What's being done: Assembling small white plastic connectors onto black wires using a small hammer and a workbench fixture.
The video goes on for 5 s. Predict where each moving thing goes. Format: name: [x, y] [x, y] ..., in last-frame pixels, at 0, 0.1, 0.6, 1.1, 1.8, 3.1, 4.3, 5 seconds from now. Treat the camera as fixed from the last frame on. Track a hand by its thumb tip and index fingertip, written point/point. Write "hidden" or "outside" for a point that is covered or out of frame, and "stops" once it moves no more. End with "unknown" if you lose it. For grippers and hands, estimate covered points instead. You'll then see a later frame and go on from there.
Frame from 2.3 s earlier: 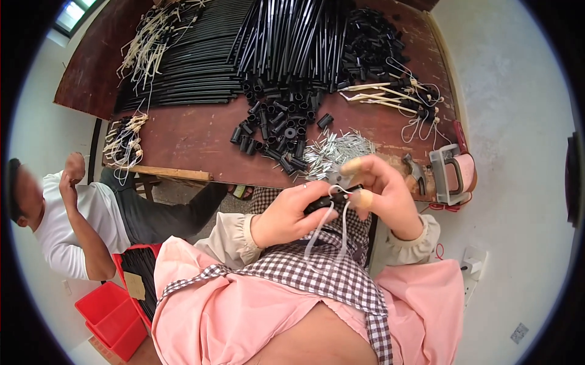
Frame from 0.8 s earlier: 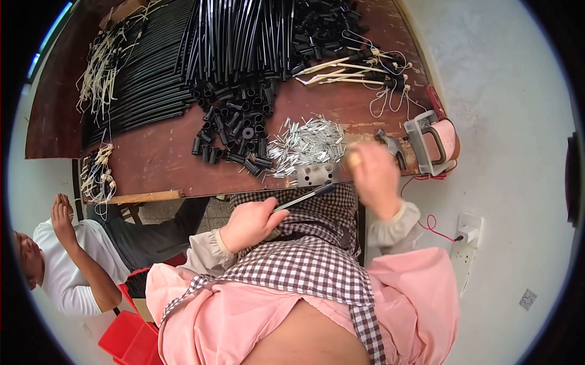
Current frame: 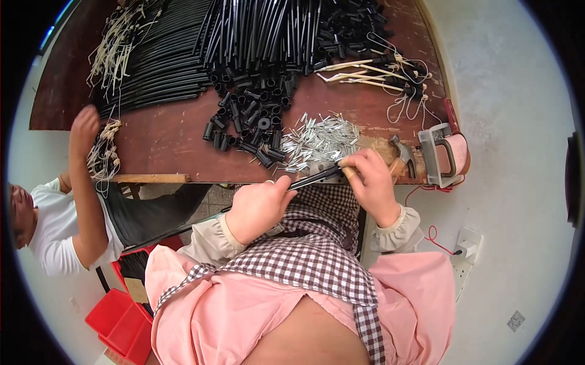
claw hammer with wooden handle: [399, 162] [399, 162] [399, 162] [387, 184] [383, 168] stops
black tube with end cap: [261, 195] [258, 198] [260, 201] [268, 192] [297, 222] hidden hidden hidden
cream strip with black connector and cord: hidden hidden hidden hidden hidden [287, 123] [335, 198] [302, 212]
left hand: [292, 195]/[281, 191] [292, 195]/[280, 190] [295, 198]/[283, 195] [290, 194]/[281, 190] [306, 220]/[317, 194] [295, 104]/[315, 105] [341, 44]/[336, 26] [273, 30]/[269, 24]
right hand: [351, 170]/[346, 162] [348, 170]/[345, 162] [344, 177]/[337, 162] [369, 203]/[381, 184] [361, 192]/[373, 173] [301, 190]/[297, 181] [366, 206]/[368, 189] [323, 220]/[316, 205]

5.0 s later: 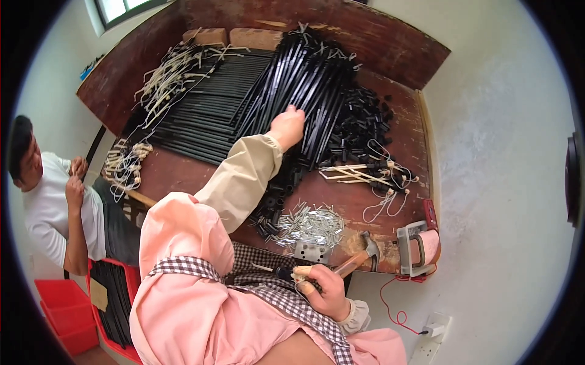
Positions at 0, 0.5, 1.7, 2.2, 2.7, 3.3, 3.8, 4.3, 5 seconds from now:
cream strip with black connector and cord: [285, 273] [278, 261] [383, 265] [384, 268] [357, 255] [299, 266] [294, 279] hidden hidden
long black tube: hidden [194, 153] [233, 184] [270, 253] [263, 264] [252, 268] [248, 271] [238, 259] [246, 260]
left hand: [299, 124]/[298, 118] [210, 162]/[214, 152] [267, 206]/[279, 190] [303, 275]/[331, 254] [298, 273]/[321, 246] [286, 277]/[297, 256] [280, 276]/[281, 259] [248, 260]/[251, 253] [258, 265]/[260, 251]
right hand: [301, 283]/[297, 270] [311, 276]/[312, 266] [446, 321]/[454, 296] [412, 276]/[408, 255] [382, 253]/[369, 242] [309, 264]/[306, 254] [290, 278]/[291, 262] [290, 195]/[295, 188] [301, 196]/[305, 191]

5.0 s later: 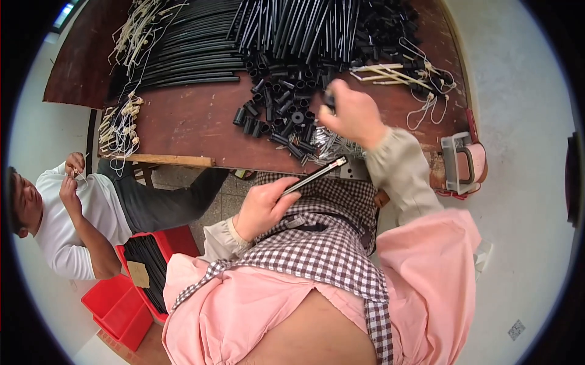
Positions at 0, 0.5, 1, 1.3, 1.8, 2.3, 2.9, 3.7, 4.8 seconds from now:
claw hammer with wooden handle: [382, 197] [382, 197] [382, 197] [382, 197] [382, 197] [382, 197] [421, 187] [412, 180] [412, 180]
long black tube: [282, 193] [306, 203] [291, 211] [279, 214] [290, 181] [290, 188] [297, 184] [324, 214] hidden
black plastic end cap: [329, 99] [393, 196] [349, 200] [349, 204] [359, 166] [358, 168] [361, 169] [381, 206] hidden
left hand: [297, 196]/[296, 179] [318, 211]/[304, 204] [310, 216]/[300, 214] [306, 217]/[300, 213] [321, 181]/[311, 178] [323, 185]/[311, 183] [320, 185]/[309, 183] [327, 213]/[338, 205] [354, 85]/[369, 93]
right hand: [331, 105]/[335, 98] [389, 167]/[371, 186] [353, 123]/[349, 115] [343, 121]/[344, 121] [386, 145]/[383, 143] [369, 167]/[368, 161] [407, 200]/[426, 189] [365, 205]/[364, 182] [325, 193]/[324, 185]

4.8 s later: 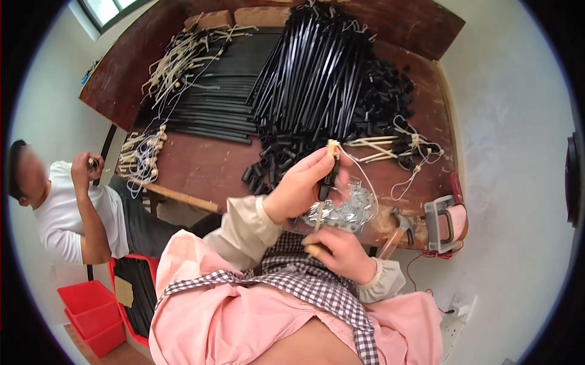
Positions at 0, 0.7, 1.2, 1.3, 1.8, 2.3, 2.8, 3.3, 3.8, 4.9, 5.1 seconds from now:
cream strip with black connector and cord: [325, 187] [307, 256] [353, 228] [385, 216] [383, 235] [340, 257] hidden hidden hidden hidden hidden
long black tube: hidden hidden [211, 133] [217, 139] [257, 202] [297, 256] [270, 245] [263, 239] [274, 246] [281, 238] [286, 239]
black plastic end cap: hidden hidden hidden hidden hidden hidden hidden [328, 218] [322, 235] [344, 230] [348, 228]
left hand: [338, 161]/[352, 167] [292, 258]/[304, 243] [236, 139]/[237, 132] [245, 151]/[245, 139] [309, 234]/[337, 212] [328, 269]/[341, 247] [284, 255]/[280, 251] [280, 246]/[273, 241] [292, 256]/[281, 253] [317, 241]/[309, 238] [318, 242]/[309, 238]
right hand: [310, 247]/[309, 241] [310, 260]/[303, 246] [415, 234]/[412, 220] [453, 243]/[448, 226] [410, 240]/[403, 228] [346, 259]/[345, 249] [319, 199]/[318, 197] [328, 219]/[329, 213] [312, 233]/[314, 228] [358, 231]/[356, 227] [358, 230]/[355, 217]

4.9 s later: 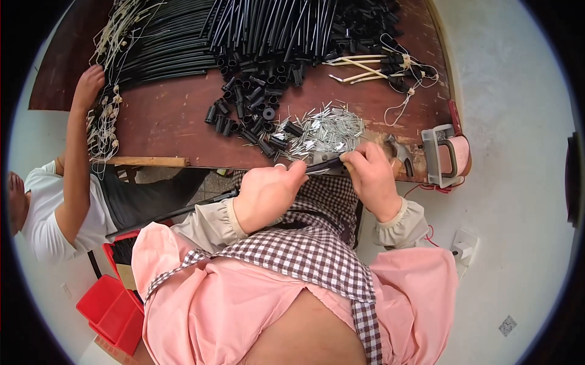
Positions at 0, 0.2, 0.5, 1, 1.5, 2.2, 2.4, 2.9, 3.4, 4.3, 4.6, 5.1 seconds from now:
claw hammer with wooden handle: [398, 162] [398, 162] [400, 170] [380, 180] [384, 198] stops
long black tube: [261, 184] [266, 185] [271, 178] [248, 180] [300, 193] outside outside hidden hidden hidden hidden hidden
black plastic end cap: [334, 163] [339, 160] [335, 163] [335, 163] [349, 171] hidden hidden hidden hidden hidden hidden hidden
cream strip with black connector and cord: hidden hidden hidden hidden hidden [388, 98] [400, 108] [307, 164] [282, 232] [400, 148] [412, 163] [381, 174]
long black tube: hidden hidden hidden hidden hidden hidden hidden hidden hidden [172, 79] [190, 93] [277, 186]
left hand: [303, 179]/[293, 176] [304, 180]/[294, 177] [301, 179]/[290, 175] [301, 178]/[290, 174] [304, 197]/[314, 179] [288, 21]/[279, 9] [285, 19]/[274, 3] [322, 172]/[330, 165] [287, 250]/[296, 243] [210, 82]/[207, 69] [235, 108]/[254, 79] [322, 197]/[352, 159]
right hand: [351, 163]/[348, 158] [350, 162]/[345, 146] [376, 190]/[402, 174] [375, 202]/[388, 178] [330, 184]/[324, 165] [393, 99]/[382, 84] [381, 140]/[381, 118] [405, 124]/[401, 111] [300, 240]/[291, 227] [482, 199]/[476, 174] [493, 224]/[486, 188] [405, 168]/[393, 158]

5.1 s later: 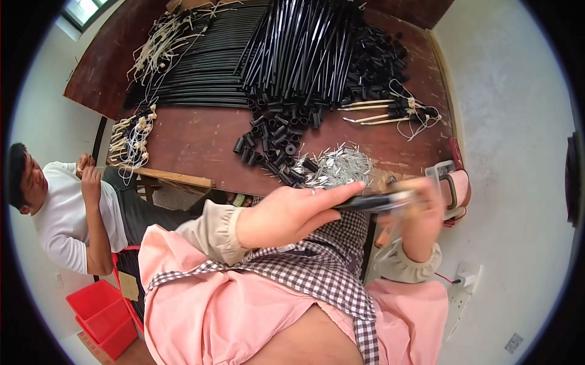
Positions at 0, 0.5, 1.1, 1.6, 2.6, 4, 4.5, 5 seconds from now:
claw hammer with wooden handle: [385, 234] [385, 234] [385, 234] [385, 234] [385, 234] [402, 204] [409, 203] [409, 203]
long black tube: [297, 206] [286, 233] [262, 222] [282, 228] [287, 205] [287, 201] [351, 138] [298, 26]
black plastic end cap: hidden hidden [326, 160] [360, 214] [349, 196] [349, 195] hidden hidden
left hand: [333, 220]/[360, 187] [295, 250]/[299, 235] [275, 223]/[270, 219] [297, 235]/[284, 229] [311, 209]/[302, 204] [308, 206]/[301, 199] [260, 211]/[264, 207] [304, 59]/[295, 49]
right hand: [403, 195]/[394, 188] [345, 211]/[343, 204] [322, 162]/[325, 157] [337, 217]/[341, 206] [366, 188]/[365, 185] [395, 225]/[392, 221] [404, 116]/[404, 106] [390, 142]/[386, 140]

